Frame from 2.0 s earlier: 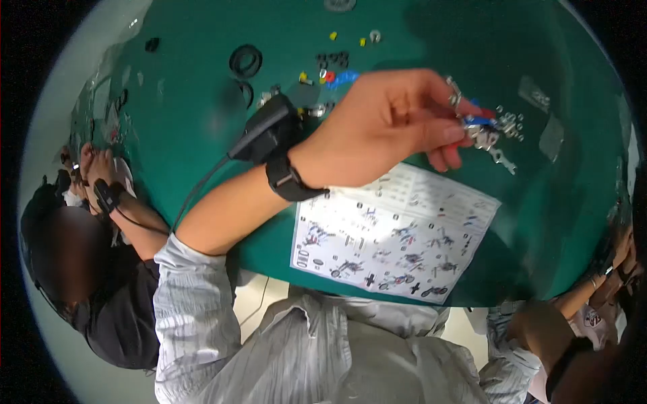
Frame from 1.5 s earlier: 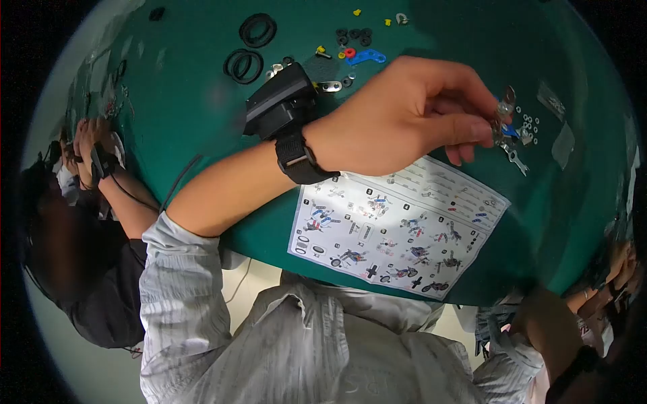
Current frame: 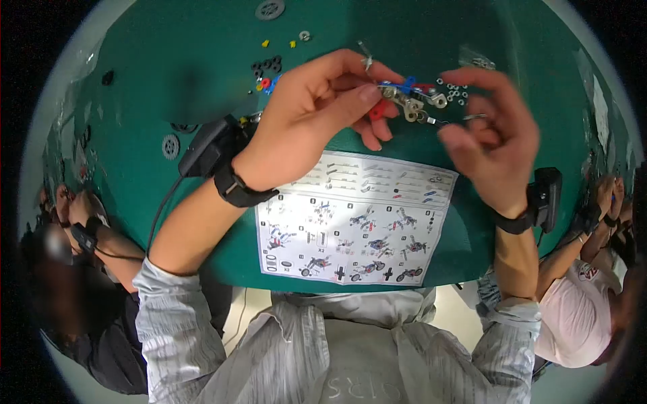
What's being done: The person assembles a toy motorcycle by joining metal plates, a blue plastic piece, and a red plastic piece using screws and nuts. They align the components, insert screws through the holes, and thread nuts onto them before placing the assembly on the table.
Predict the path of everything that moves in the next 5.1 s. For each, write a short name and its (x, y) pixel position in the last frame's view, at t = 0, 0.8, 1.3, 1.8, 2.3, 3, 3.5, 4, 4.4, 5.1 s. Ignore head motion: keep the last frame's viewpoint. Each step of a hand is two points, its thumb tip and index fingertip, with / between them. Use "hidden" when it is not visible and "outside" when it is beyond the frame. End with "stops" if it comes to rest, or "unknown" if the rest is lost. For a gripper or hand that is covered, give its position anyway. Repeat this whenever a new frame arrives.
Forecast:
toy motorcycle assembly with blue and red pieces: (402, 95) (396, 83) (374, 53) (409, 86) (407, 94) (332, 29) hidden hidden (448, 153) (444, 106)
silver hex key: (475, 117) (486, 106) (473, 77) (460, 84) (467, 86) (448, 124) (433, 151) stops
left hand: (374, 87)/(395, 77) (378, 91)/(392, 75) (356, 59)/(373, 49) (387, 99)/(404, 68) (385, 95)/(396, 82) (308, 33)/(331, 15) unknown
right hand: (451, 127)/(449, 77) (499, 100)/(486, 89) (488, 87)/(487, 71) (468, 90)/(466, 73) (471, 90)/(466, 76) (435, 143)/(438, 129) (460, 110)/(468, 102) (431, 150)/(436, 123) (454, 166)/(464, 130) (464, 125)/(459, 104)

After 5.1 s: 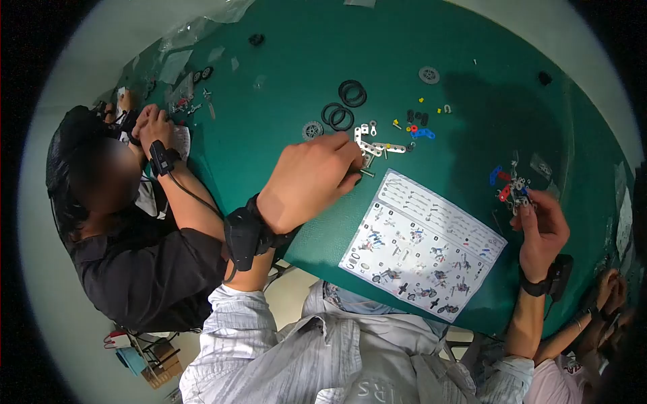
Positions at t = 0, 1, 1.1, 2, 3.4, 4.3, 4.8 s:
toy motorcycle assembly with blue and red pieces: (517, 191) (518, 191) (517, 191) (511, 185) (510, 185) (495, 193) (495, 196)
curved perforated metal plate: hidden (356, 146) (360, 144) (487, 177) (488, 200) (495, 205) (495, 206)
left hand: (352, 176)/(352, 164) (348, 155)/(347, 151) (351, 155)/(351, 146) (472, 188)/(487, 170) (482, 197)/(484, 181) (486, 200)/(477, 188) (487, 195)/(482, 161)
right hand: (524, 206)/(525, 192) (523, 206)/(527, 190) (524, 204)/(527, 190) (517, 199)/(519, 184) (520, 200)/(521, 182) (505, 211)/(506, 195) (506, 212)/(507, 196)

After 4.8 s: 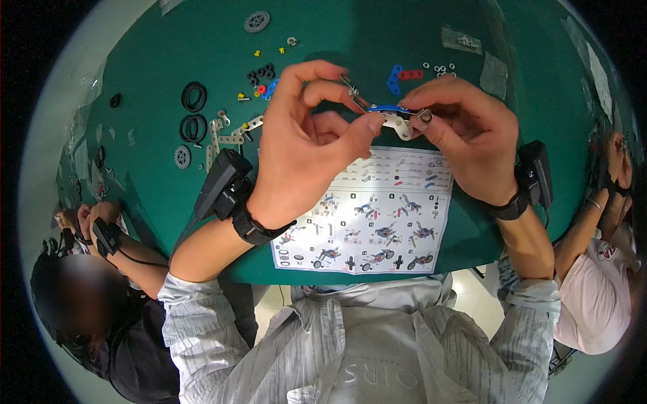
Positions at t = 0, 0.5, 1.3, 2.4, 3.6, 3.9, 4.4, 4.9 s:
toy motorcycle assembly with blue and red pieces: (389, 110) (389, 114) (382, 122) (384, 126) (422, 283) (422, 248) (414, 211) (359, 91)
curved perforated metal plate: (397, 124) (400, 129) (393, 134) hidden hidden (434, 265) (411, 178) (382, 105)
left hand: (371, 116)/(346, 76) (374, 124)/(371, 107) (378, 141)/(379, 114) (380, 151)/(377, 128) (406, 305)/(426, 276) (404, 271)/(425, 237) (402, 235)/(419, 203) (359, 112)/(357, 86)
right hand: (422, 123)/(407, 101) (420, 124)/(406, 91) (407, 144)/(399, 106) (417, 148)/(410, 103) (427, 75)/(422, 58) (463, 81)/(465, 65) (490, 49)/(490, 38) (471, 37)/(472, 29)

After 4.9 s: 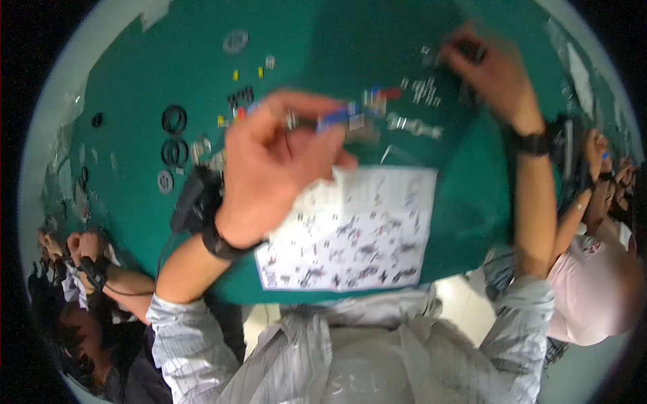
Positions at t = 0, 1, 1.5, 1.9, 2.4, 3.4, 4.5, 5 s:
toy motorcycle assembly with blue and red pieces: (339, 118) (345, 121) (347, 131) (341, 129) stops
curved perforated metal plate: (362, 131) (367, 132) (369, 144) (364, 140) stops
left hand: (338, 140)/(337, 112) (334, 131)/(343, 112) (348, 151)/(348, 121) (340, 151)/(340, 121) (341, 151)/(342, 121) (340, 148)/(342, 121) stops
right hand: (451, 51)/(453, 43) (452, 63)/(453, 53) (460, 69)/(462, 60) (451, 67)/(454, 54) (449, 63)/(450, 50) (447, 65)/(444, 48) (467, 63)/(462, 44) (456, 59)/(455, 47)

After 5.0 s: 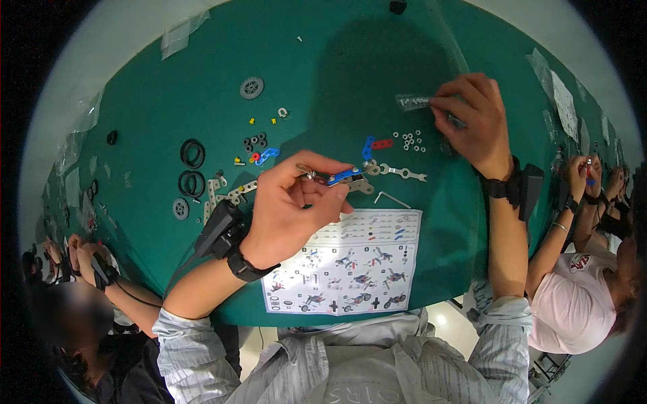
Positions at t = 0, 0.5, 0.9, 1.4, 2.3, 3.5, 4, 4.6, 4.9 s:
small clear plastic screw bag: (414, 102) (415, 105) (424, 104) (434, 99) (377, 52) stops
small silver screw: hidden hidden hidden hidden (418, 107) (364, 194) (366, 180) stops
right hand: (441, 110)/(439, 100) (445, 120)/(441, 108) (450, 116)/(450, 103) (462, 119)/(458, 104) (428, 115)/(429, 107) (376, 205)/(377, 195) (372, 190)/(375, 176) (370, 198)/(370, 187) (372, 197)/(370, 188)

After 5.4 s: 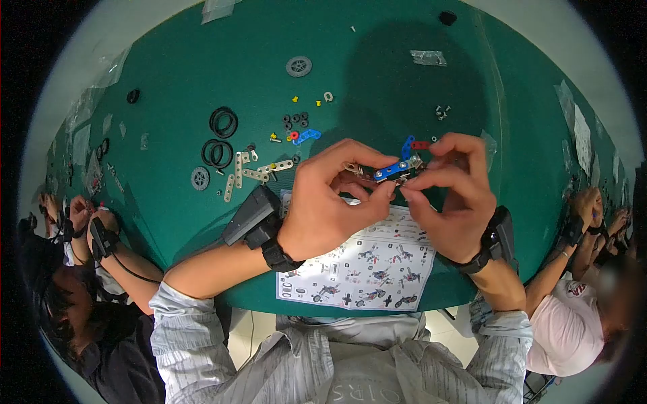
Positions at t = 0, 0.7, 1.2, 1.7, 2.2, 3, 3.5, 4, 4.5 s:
toy motorcycle assembly with blue and red pieces: (392, 171) (394, 172) (388, 167) (388, 169) (390, 167) (394, 175) (387, 164) (391, 157) (392, 154)
curved perforated metal plate: (400, 182) (403, 181) (400, 173) (401, 174) (402, 172) (410, 183) (407, 172) (409, 165) (407, 163)
small silver screw: (401, 184) (406, 180) (403, 175) (404, 176) (379, 139) (339, 87) (355, 86) hidden hidden
left hand: (381, 190)/(387, 163) (382, 192)/(389, 162) (385, 187)/(383, 157) (381, 189)/(384, 157) (387, 187)/(385, 159) (385, 196)/(389, 168) (382, 185)/(381, 159) (390, 177)/(389, 154) (392, 173)/(388, 153)
right hand: (407, 194)/(414, 183) (406, 194)/(412, 179) (407, 179)/(417, 169) (406, 183)/(415, 172) (404, 182)/(420, 170) (358, 84)/(357, 72) (362, 92)/(363, 82) (613, 140)/(614, 127) unknown

